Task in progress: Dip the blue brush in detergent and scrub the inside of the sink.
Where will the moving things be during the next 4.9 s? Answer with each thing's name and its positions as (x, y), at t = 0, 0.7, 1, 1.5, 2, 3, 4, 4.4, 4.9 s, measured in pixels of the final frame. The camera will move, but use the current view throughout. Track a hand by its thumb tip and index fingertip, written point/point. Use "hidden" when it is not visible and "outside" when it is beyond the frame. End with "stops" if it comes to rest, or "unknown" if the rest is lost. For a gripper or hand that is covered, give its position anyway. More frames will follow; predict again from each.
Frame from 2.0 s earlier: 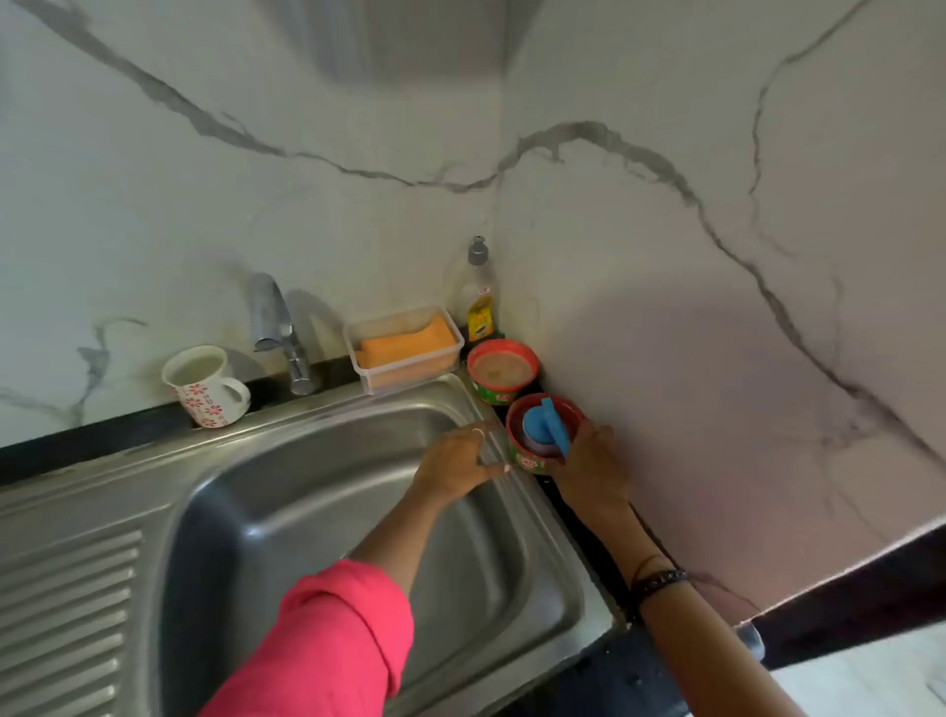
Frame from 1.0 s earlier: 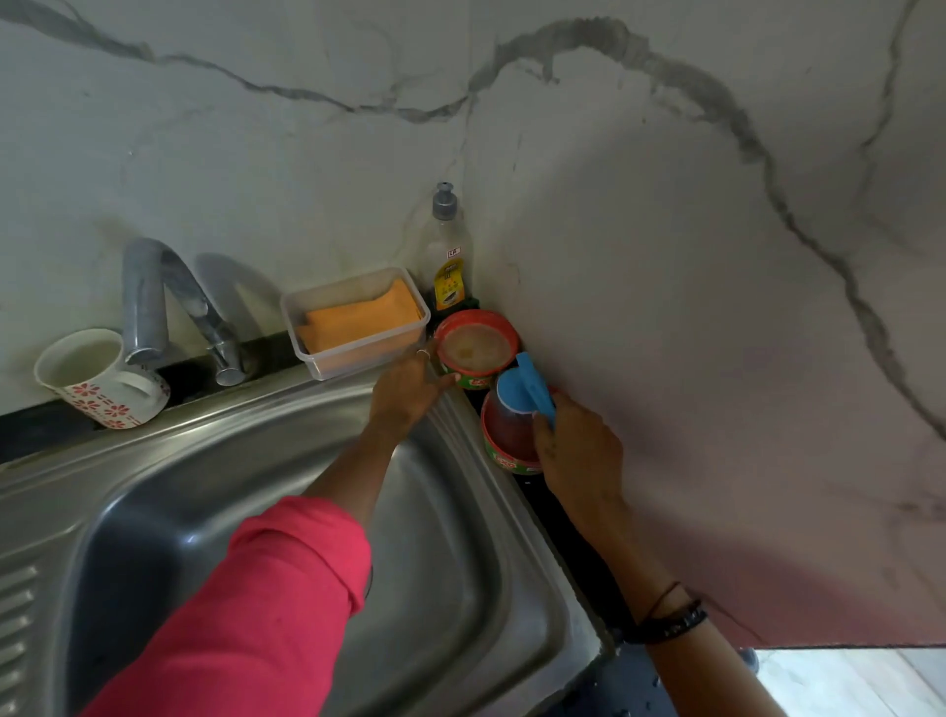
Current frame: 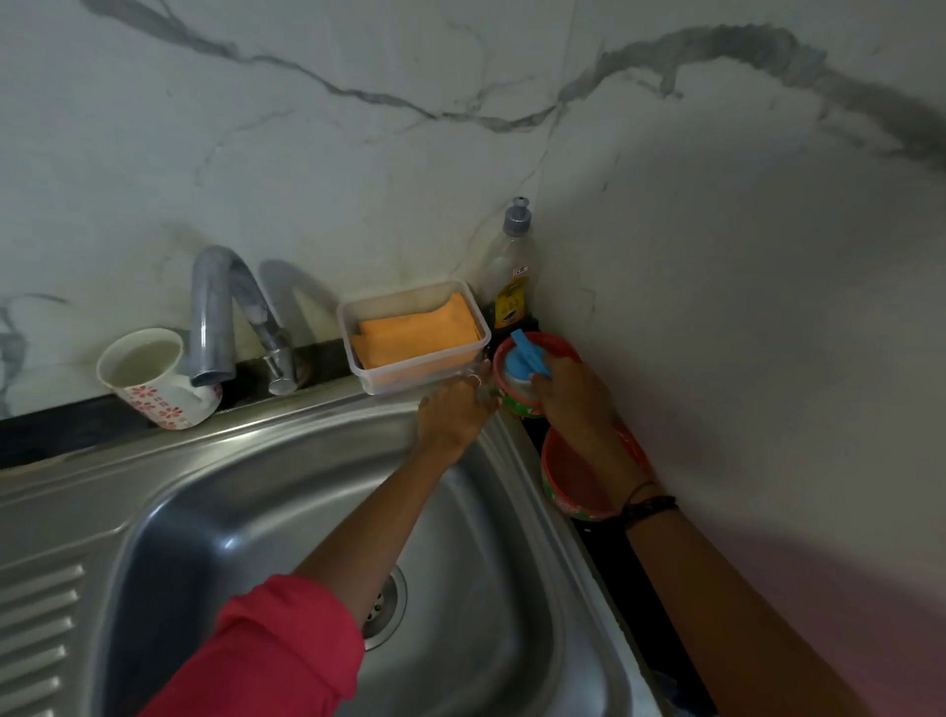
blue scrub brush: (526, 359) (288, 499) (392, 501) (424, 495) (338, 519) hidden (398, 493) (260, 538) (240, 583)
left hand: (499, 391)/(485, 388) (140, 677)/(140, 613) (127, 669)/(91, 610) (117, 663)/(91, 609) (117, 658)/(89, 608) (118, 659)/(97, 603) (116, 660)/(95, 603) (118, 652)/(92, 601) (112, 651)/(89, 598)
right hand: (540, 369)/(544, 359) (308, 518)/(316, 505) (388, 513)/(402, 509) (425, 512)/(439, 520) (351, 534)/(361, 526) unknown

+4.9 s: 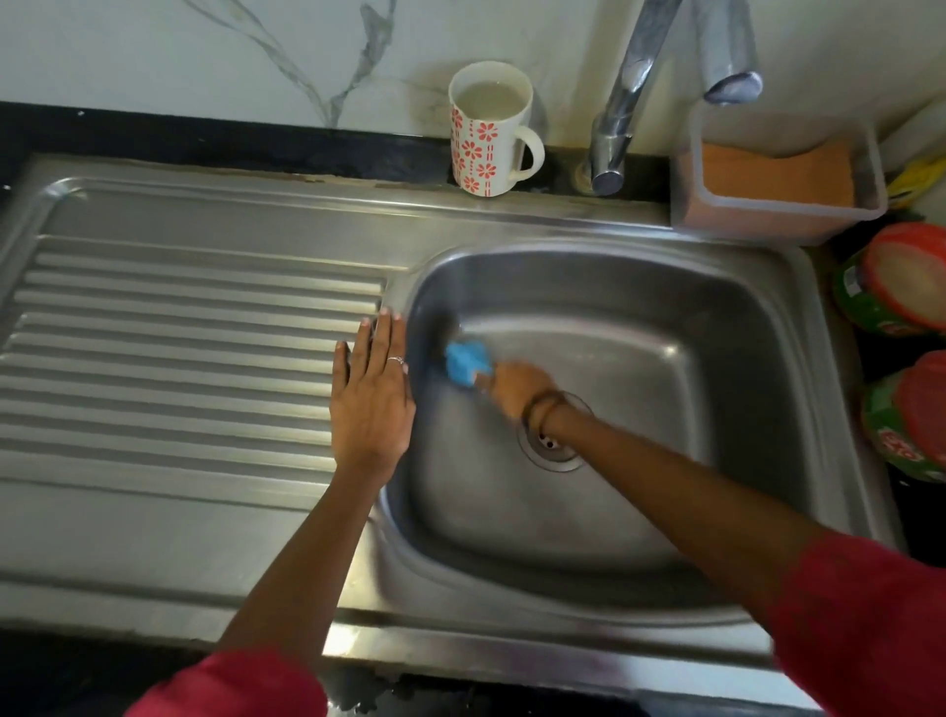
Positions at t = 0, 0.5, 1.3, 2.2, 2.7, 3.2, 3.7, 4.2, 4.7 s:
blue scrub brush: (470, 364) (519, 344) (521, 407) (487, 495) (522, 528) (594, 469) (663, 469) (614, 504) (635, 520)
left hand: (396, 366)/(388, 315) (397, 364)/(390, 311) (396, 363)/(390, 311) (403, 372)/(402, 316) (506, 553)/(497, 507) (542, 645)/(521, 543) (540, 620)/(525, 551) (539, 619)/(518, 563) (548, 622)/(528, 559)
right hand: (475, 373)/(491, 377) (522, 358)/(540, 367) (532, 413)/(550, 419) (500, 500)/(527, 496) (532, 531)/(556, 524) (594, 481)/(615, 479) (670, 476)/(681, 466) (625, 503)/(632, 493) (643, 519)/(654, 507)

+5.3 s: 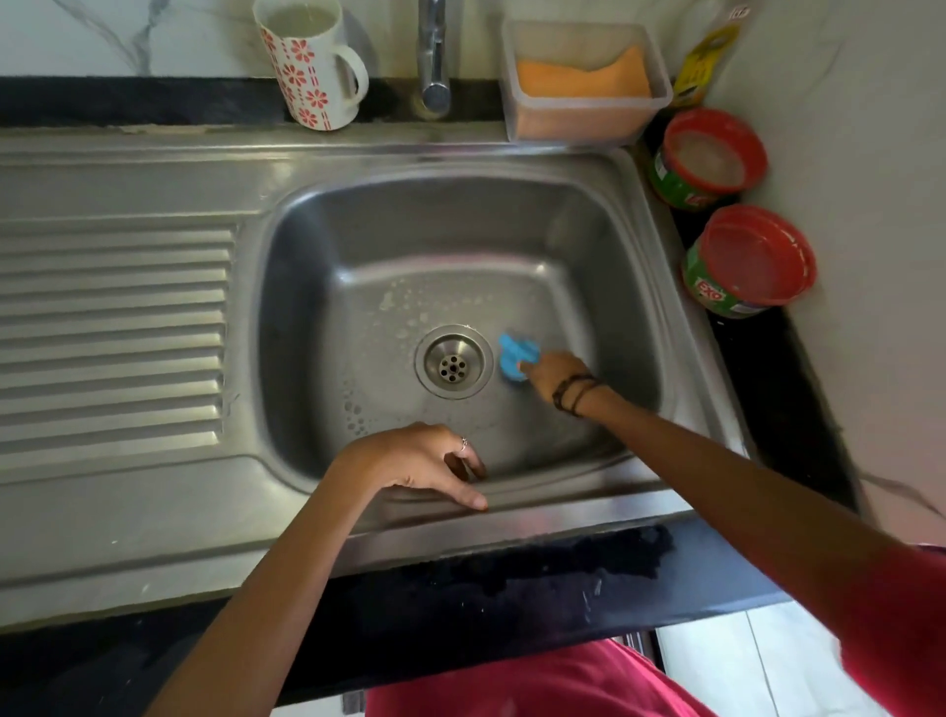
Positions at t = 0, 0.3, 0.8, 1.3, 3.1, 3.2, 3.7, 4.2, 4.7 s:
blue scrub brush: (519, 356) (562, 339) (563, 328) (552, 296) (457, 362) (466, 350) (468, 364) (523, 305) (415, 326)
left hand: (490, 507)/(488, 477) (490, 507)/(491, 478) (489, 509)/(494, 479) (490, 508)/(496, 476) (365, 511)/(371, 474) (364, 511)/(372, 474) (367, 514)/(374, 476) (323, 413)/(291, 307) (255, 379)/(260, 328)
right hand: (520, 362)/(536, 360) (575, 342)/(574, 352) (580, 339)/(586, 336) (550, 308)/(560, 297) (461, 368)/(473, 388) (475, 344)/(487, 364) (449, 384)/(452, 390) (530, 308)/(542, 314) (422, 330)/(441, 337)

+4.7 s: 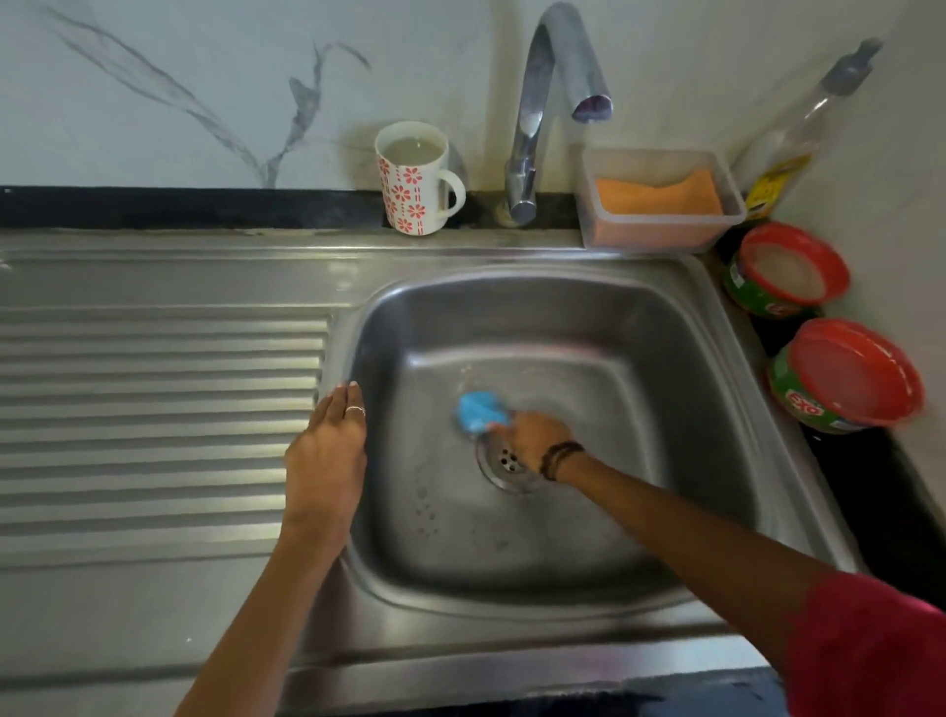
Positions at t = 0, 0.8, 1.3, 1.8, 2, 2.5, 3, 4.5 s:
blue scrub brush: (482, 412) (429, 516) (746, 276) (792, 249) (817, 236) (483, 348) (566, 348) (450, 330)
left hand: (335, 464)/(345, 413) (354, 417)/(358, 387) (549, 403)/(558, 342) (730, 333)/(758, 263) (679, 335)/(708, 266) (365, 387)/(369, 325) (368, 360)/(363, 284) (362, 372)/(370, 298)
right hand: (490, 419)/(505, 424) (439, 518)/(458, 520) (759, 293)/(758, 305) (806, 252)/(801, 279) (836, 241)/(837, 263) (513, 367)/(509, 344) (583, 350)/(590, 343) (471, 345)/(467, 320)

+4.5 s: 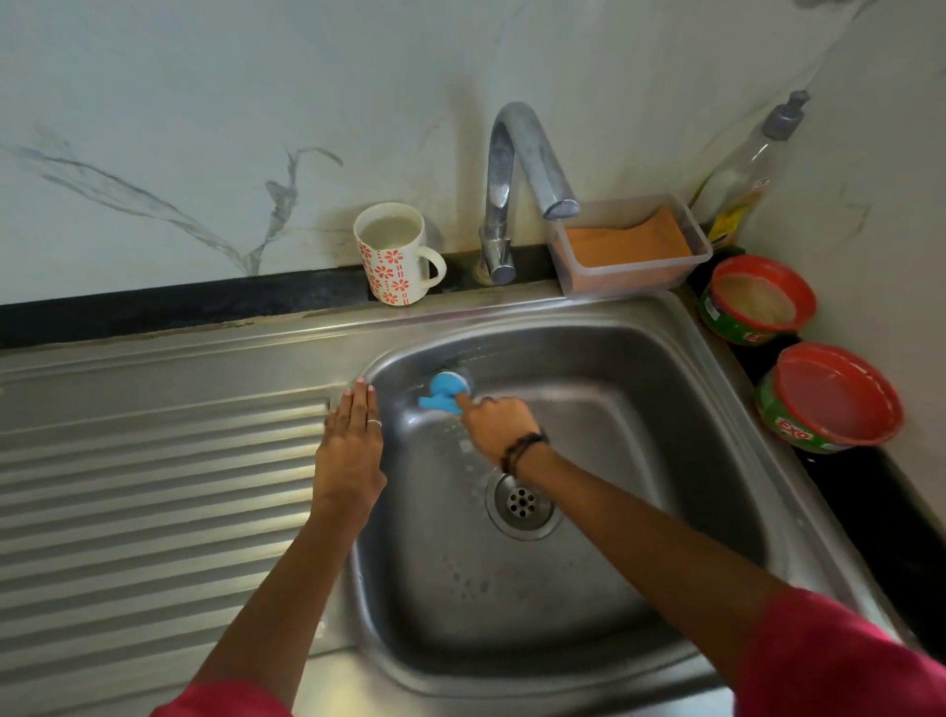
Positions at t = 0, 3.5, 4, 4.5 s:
blue scrub brush: (446, 393) hidden (540, 626) (506, 621)
left hand: (366, 450)/(365, 378) (636, 666)/(614, 616) (371, 567)/(365, 507) (371, 539)/(351, 470)

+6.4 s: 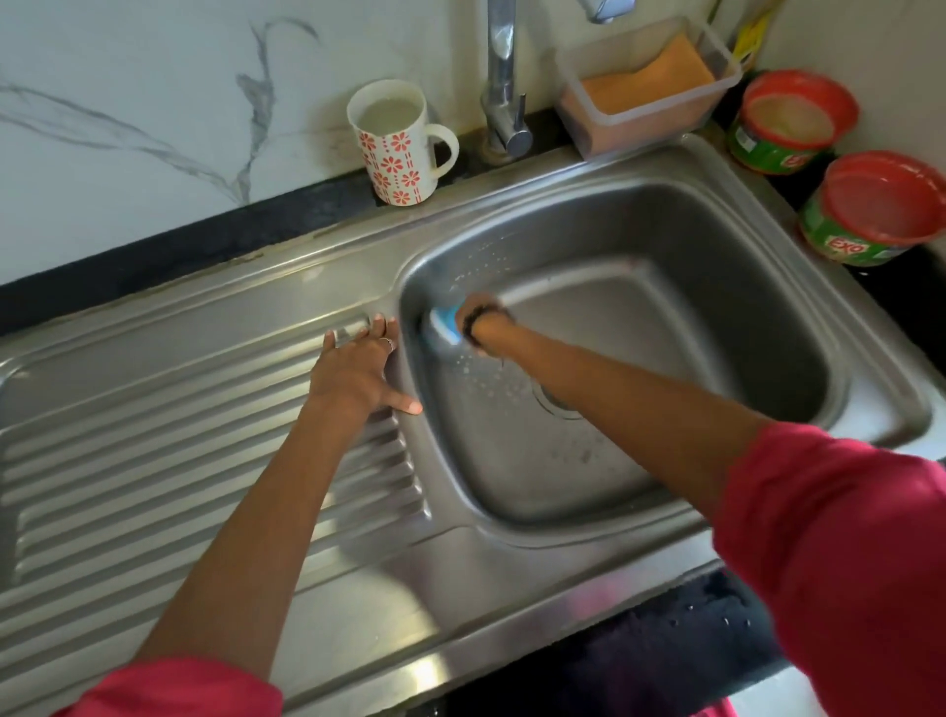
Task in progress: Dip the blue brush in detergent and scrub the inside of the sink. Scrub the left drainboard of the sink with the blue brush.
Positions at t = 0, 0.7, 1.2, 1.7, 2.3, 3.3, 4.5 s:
blue scrub brush: (445, 327) (472, 421) (453, 347) (457, 373) (444, 285) (837, 106) (772, 110)
left hand: (417, 408)/(395, 314) (419, 407)/(393, 308) (421, 405)/(395, 306) (422, 402)/(397, 305) (402, 401)/(394, 316) (622, 284)/(620, 236) (591, 310)/(594, 228)
right hand: (468, 321)/(469, 310) (504, 408)/(511, 414) (474, 366)/(471, 344) (494, 387)/(487, 389) (472, 308)/(461, 300) (859, 134)/(844, 110) (802, 136)/(791, 108)

